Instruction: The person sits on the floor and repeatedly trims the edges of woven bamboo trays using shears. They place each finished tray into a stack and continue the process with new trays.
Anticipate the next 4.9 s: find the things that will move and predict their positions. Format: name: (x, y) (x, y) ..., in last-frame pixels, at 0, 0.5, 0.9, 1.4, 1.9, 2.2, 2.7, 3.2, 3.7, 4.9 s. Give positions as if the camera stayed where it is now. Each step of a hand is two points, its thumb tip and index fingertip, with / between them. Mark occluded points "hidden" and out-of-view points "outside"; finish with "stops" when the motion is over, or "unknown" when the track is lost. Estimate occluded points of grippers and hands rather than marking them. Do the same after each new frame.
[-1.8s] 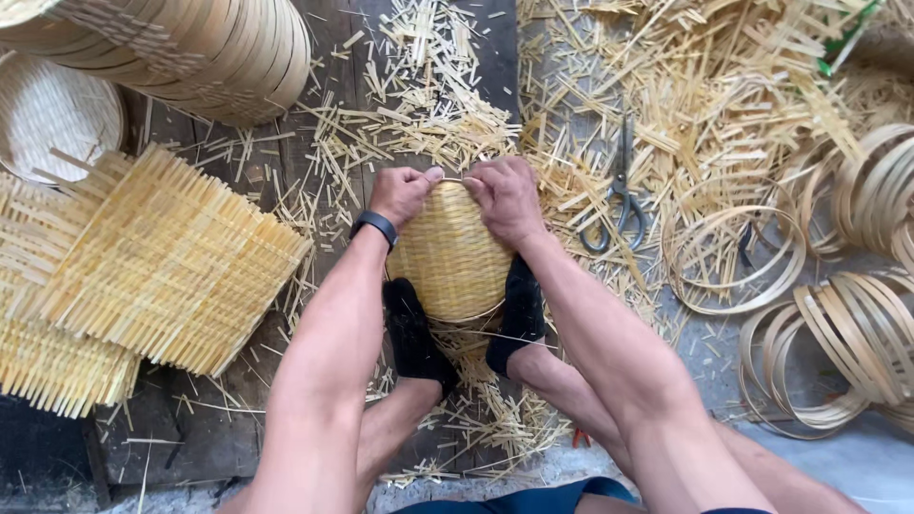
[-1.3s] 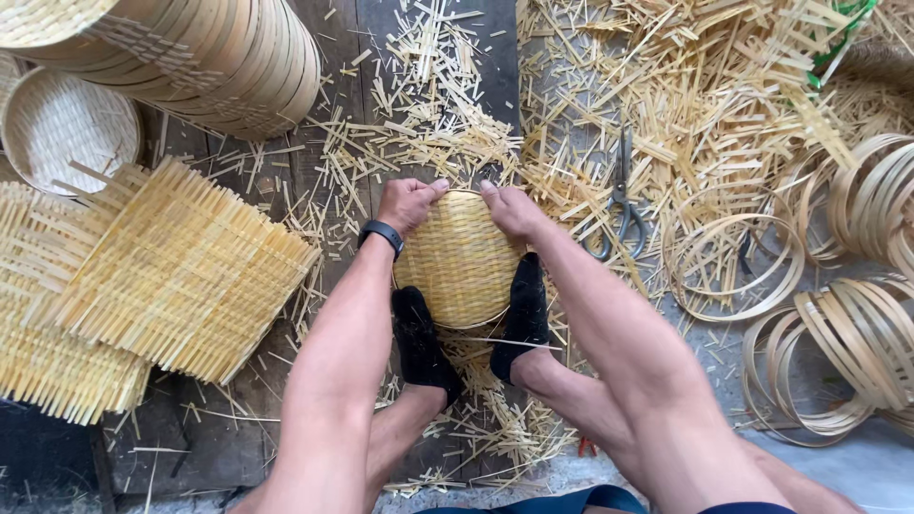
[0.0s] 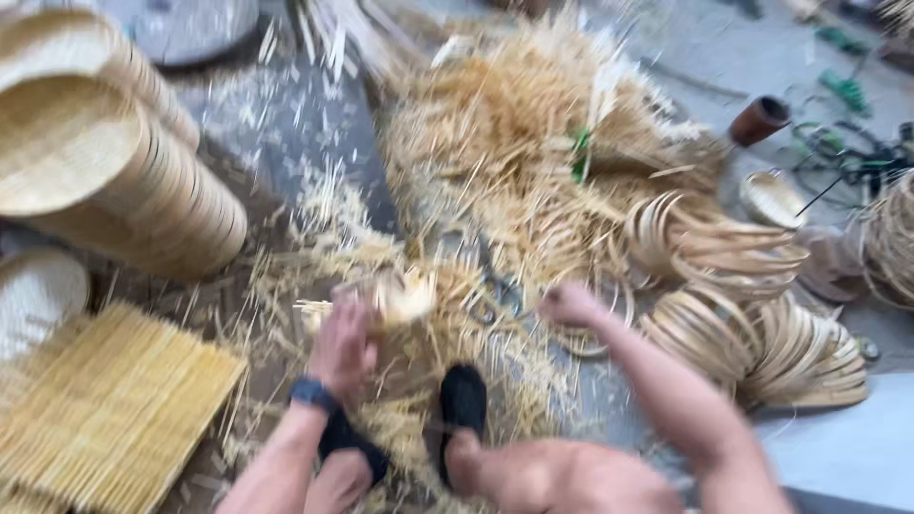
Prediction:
round woven bamboo tray: (383, 303) (379, 338) (376, 314) (363, 315) (363, 338) (372, 332) stops
round wooden mold with block handle: hidden (382, 338) (378, 313) (366, 317) (363, 335) (372, 330) (375, 338) stops
large metal shears: (498, 293) (498, 293) (498, 293) (495, 281) (487, 319) (438, 309) (447, 308) (449, 308) (441, 305) (439, 302)
left hand: (368, 340)/(364, 304) (406, 355)/(352, 306) (407, 341)/(357, 285) (388, 345)/(356, 288) (385, 377)/(336, 313) (386, 350)/(350, 303) (378, 362)/(369, 305) (390, 337)/(322, 315) (398, 364)/(353, 307) (399, 366)/(370, 308)
right hand: (535, 308)/(546, 307) (491, 313)/(510, 298) (525, 291)/(530, 287) (483, 310)/(506, 292) (475, 331)/(496, 326) (450, 324)/(465, 305) (460, 308)/(470, 302) (461, 312)/(469, 301) (454, 315)/(468, 298) (448, 309)/(465, 294)

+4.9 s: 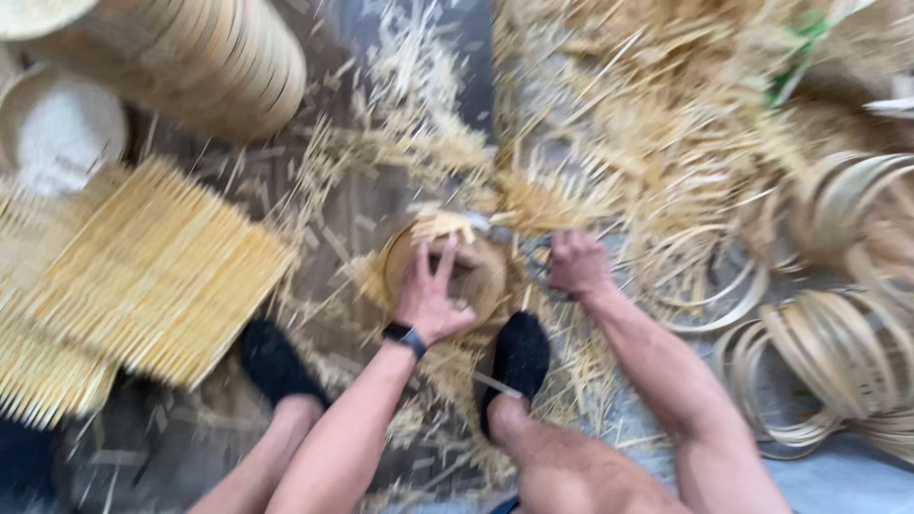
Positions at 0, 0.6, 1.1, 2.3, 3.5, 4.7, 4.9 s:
round woven bamboo tray: (446, 271) (463, 282) (452, 275) (448, 278) (441, 281) (446, 292) (444, 292)
round wooden mold with block handle: (450, 273) (468, 284) (457, 274) (454, 278) (446, 280) (446, 292) (444, 292)
large metal shears: (526, 243) (536, 259) (526, 256) (520, 255) (580, 206) (586, 226) (586, 226)
left hand: (466, 311)/(452, 238) (462, 325)/(494, 253) (485, 296)/(476, 243) (457, 319)/(458, 244) (458, 320)/(469, 251) (395, 274)/(386, 271) (393, 283)/(383, 280)
right hand: (534, 256)/(560, 243) (543, 252)/(565, 262) (543, 267)/(555, 246) (545, 259)/(552, 244) (570, 240)/(590, 229) (497, 297)/(499, 300) (496, 296)/(498, 298)

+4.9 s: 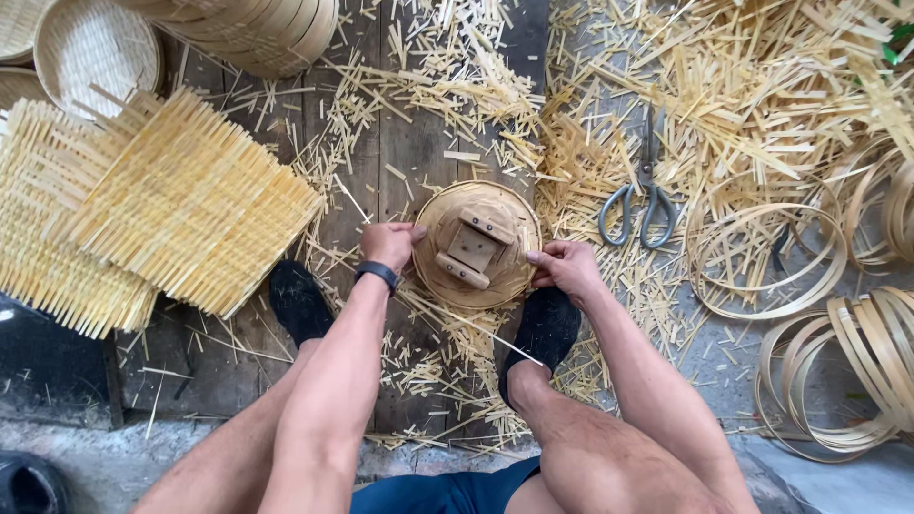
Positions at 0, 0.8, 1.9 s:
round woven bamboo tray: (476, 246) (461, 227) (437, 212)
round wooden mold with block handle: (476, 246) (463, 224) (591, 216)
left hand: (424, 232)/(413, 228) (435, 267)/(429, 268) (372, 171)/(373, 214)
right hand: (530, 254)/(532, 256) (508, 251)/(511, 255) (599, 235)/(630, 204)

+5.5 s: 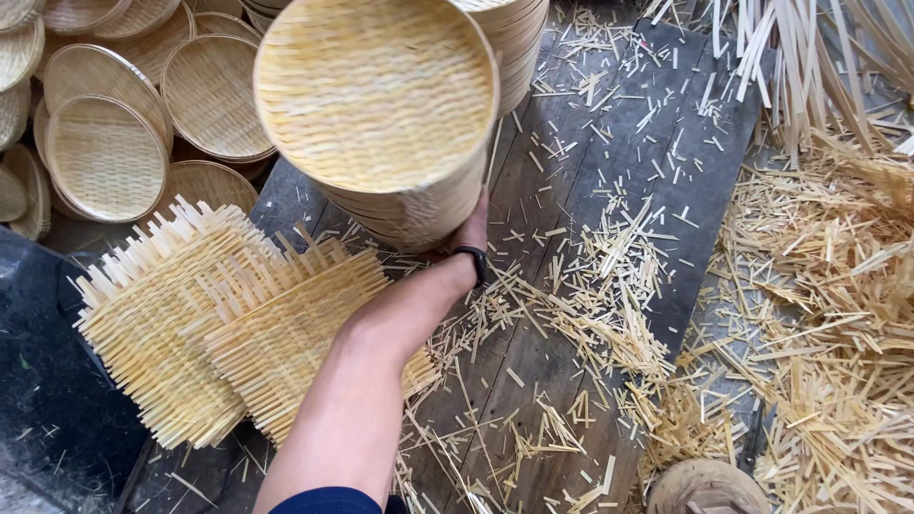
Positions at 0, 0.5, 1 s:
tall stack of bamboo trays: (393, 143) (241, 115) (248, 119)
left hand: (423, 242)/(474, 207) (345, 223)/(390, 185) (394, 207)/(411, 175)

